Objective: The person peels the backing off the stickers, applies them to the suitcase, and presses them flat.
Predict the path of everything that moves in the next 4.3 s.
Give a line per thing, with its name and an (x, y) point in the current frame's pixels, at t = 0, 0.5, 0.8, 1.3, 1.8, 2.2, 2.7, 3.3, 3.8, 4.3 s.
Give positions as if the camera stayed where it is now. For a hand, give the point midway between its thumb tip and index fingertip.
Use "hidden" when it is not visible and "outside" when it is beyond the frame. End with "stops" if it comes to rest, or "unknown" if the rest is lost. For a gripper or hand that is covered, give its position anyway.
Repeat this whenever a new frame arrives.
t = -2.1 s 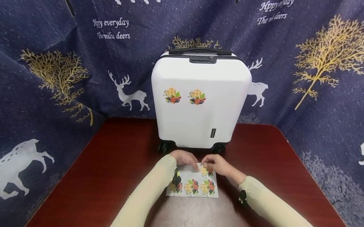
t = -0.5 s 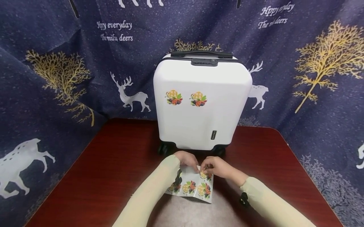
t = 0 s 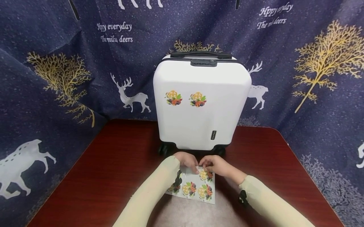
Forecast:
colorful fruit sticker: (206, 175) (207, 174) (207, 174) (208, 172) (210, 173) (212, 172) (212, 167) (213, 152) (216, 132) (220, 119)
right hand: (201, 168) (203, 169) (205, 169) (207, 167) (210, 167) (211, 167) (213, 163) (216, 147) (220, 128) (226, 115)

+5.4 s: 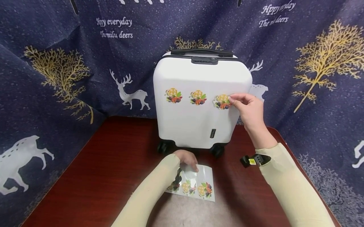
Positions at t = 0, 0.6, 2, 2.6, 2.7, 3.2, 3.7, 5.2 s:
right hand: (229, 97) (229, 95) (231, 94) (231, 94) (232, 94) (233, 101) (229, 120) (209, 165)

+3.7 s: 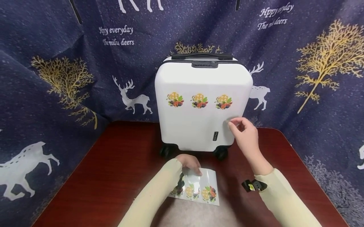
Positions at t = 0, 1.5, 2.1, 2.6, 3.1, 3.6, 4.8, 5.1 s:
glossy white sticker sheet: (195, 185) (195, 185) (195, 186) (196, 186) (201, 184) (203, 178) (202, 184) (203, 184)
colorful fruit sticker: (177, 190) (176, 189) (176, 187) (178, 180) (184, 176) (189, 162) (189, 168) (190, 168)
left hand: (200, 176) (200, 176) (200, 177) (203, 160) (180, 167) (180, 169) (184, 165) (184, 165)
right hand: (230, 122) (212, 168) (204, 175) (207, 176) (215, 177) (218, 181) (217, 169) (206, 163)

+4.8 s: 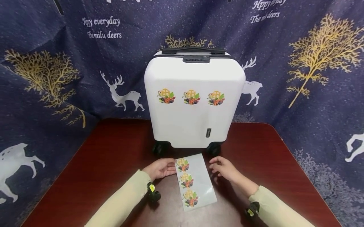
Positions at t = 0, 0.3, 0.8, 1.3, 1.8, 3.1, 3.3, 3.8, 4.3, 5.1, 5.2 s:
right hand: (210, 166) (199, 160) (188, 161) (183, 162) (182, 163) (180, 162) (180, 162) (180, 161) (180, 162) stops

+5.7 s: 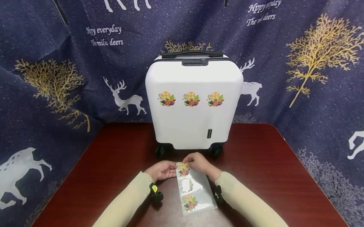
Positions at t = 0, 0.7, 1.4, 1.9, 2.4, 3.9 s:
colorful fruit sticker: (184, 169) (184, 170) (183, 170) (185, 170) (185, 168) (172, 139)
right hand: (186, 164) (185, 165) (185, 167) (186, 166) (187, 165) (174, 135)

